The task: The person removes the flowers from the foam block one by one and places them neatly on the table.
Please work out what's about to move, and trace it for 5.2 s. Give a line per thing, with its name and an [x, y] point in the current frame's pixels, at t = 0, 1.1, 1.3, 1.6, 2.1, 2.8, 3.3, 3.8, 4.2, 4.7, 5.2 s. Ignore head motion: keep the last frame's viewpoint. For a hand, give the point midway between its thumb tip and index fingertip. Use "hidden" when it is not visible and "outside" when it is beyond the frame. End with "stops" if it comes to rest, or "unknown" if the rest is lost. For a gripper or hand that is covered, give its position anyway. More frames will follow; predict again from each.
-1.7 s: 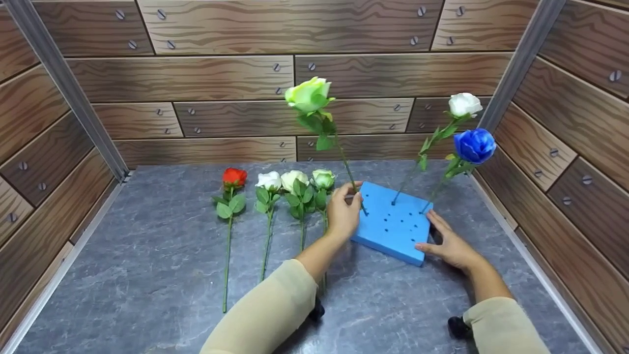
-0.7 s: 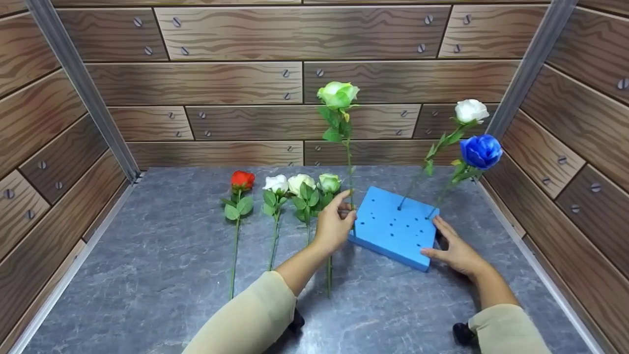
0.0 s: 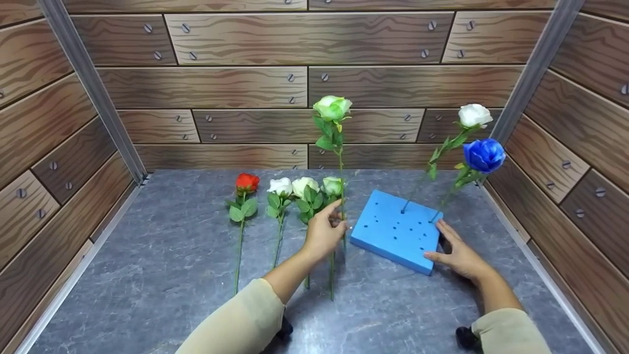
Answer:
light green rose: [341, 172] [318, 184] [314, 190] [307, 197] [291, 204] [256, 212] [227, 216] [210, 226] [212, 233] stops
left hand: [352, 214] [326, 228] [321, 231] [314, 234] [299, 237] [265, 243] [238, 244] [221, 252] [220, 258] [221, 263] [221, 268]

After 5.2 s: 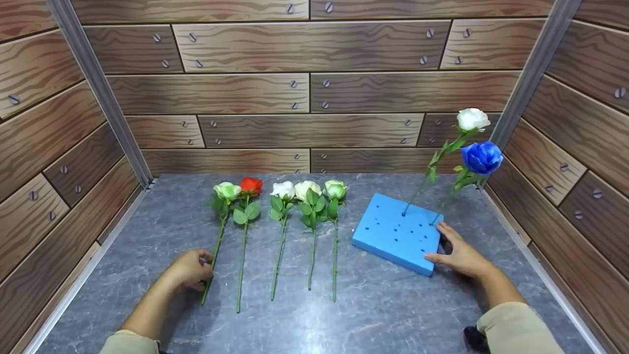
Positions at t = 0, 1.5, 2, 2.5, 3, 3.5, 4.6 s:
left hand: [225, 269] [309, 238] [352, 238] [385, 236] [397, 228] [404, 222] [413, 217]

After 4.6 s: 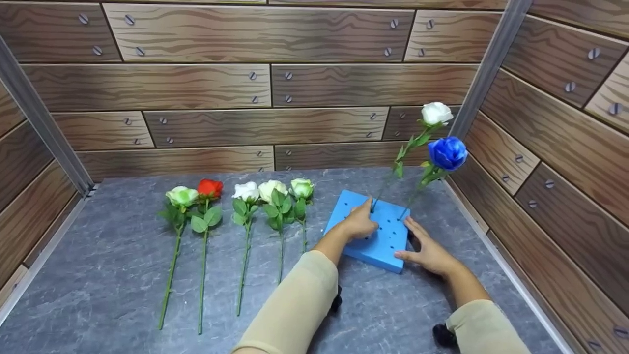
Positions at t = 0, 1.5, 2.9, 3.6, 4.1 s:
white rose: [402, 156] [362, 177] [351, 178] [328, 176] [338, 169]
left hand: [382, 213] [381, 209] [378, 209] stops

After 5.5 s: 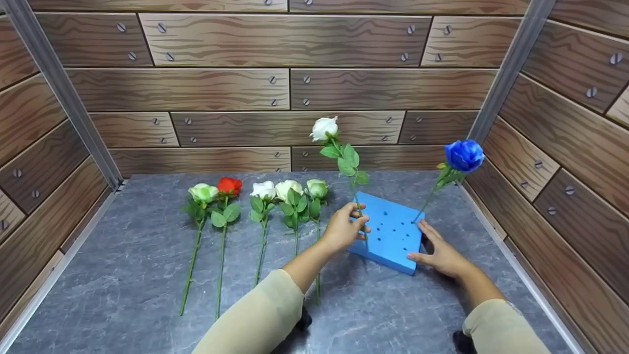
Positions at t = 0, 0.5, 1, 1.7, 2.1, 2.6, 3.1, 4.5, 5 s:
white rose: [352, 181] [351, 187] [343, 197] [325, 198] [315, 200] [304, 204] [294, 209] [257, 211] [241, 210]
left hand: [375, 216] [366, 222] [357, 230] [340, 232] [329, 232] [319, 233] [306, 236] [267, 242] [254, 241]

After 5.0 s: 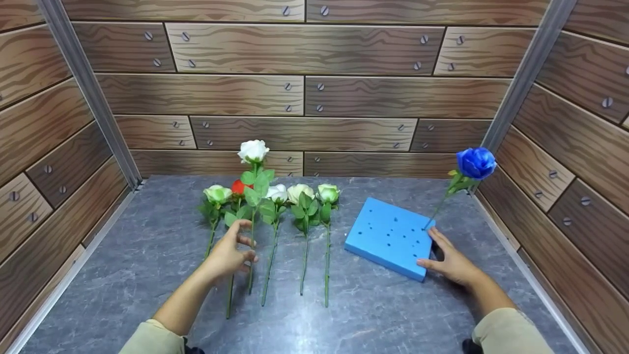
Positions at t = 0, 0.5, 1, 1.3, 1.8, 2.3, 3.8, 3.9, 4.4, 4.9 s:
white rose: [254, 211] [233, 209] [208, 216] [194, 222] [180, 233] [172, 242] [177, 244] [183, 239] stops
left hand: [266, 242] [247, 238] [224, 243] [209, 246] [191, 255] [182, 261] [182, 259] [186, 256] [231, 233] [257, 219]

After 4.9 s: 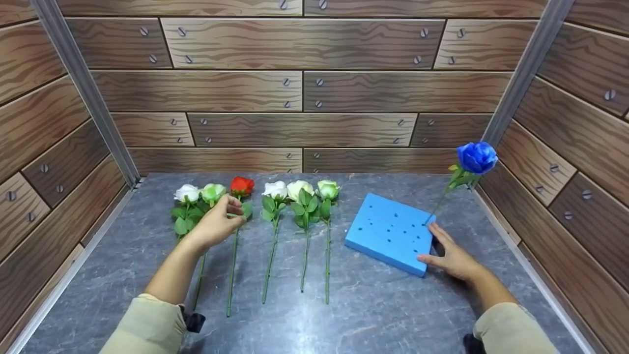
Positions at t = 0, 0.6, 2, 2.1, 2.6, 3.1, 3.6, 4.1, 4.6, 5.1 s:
left hand: [257, 217] [288, 221] [366, 232] [371, 232] [398, 239] [416, 239] [422, 236] [428, 230] [430, 224] [432, 224]

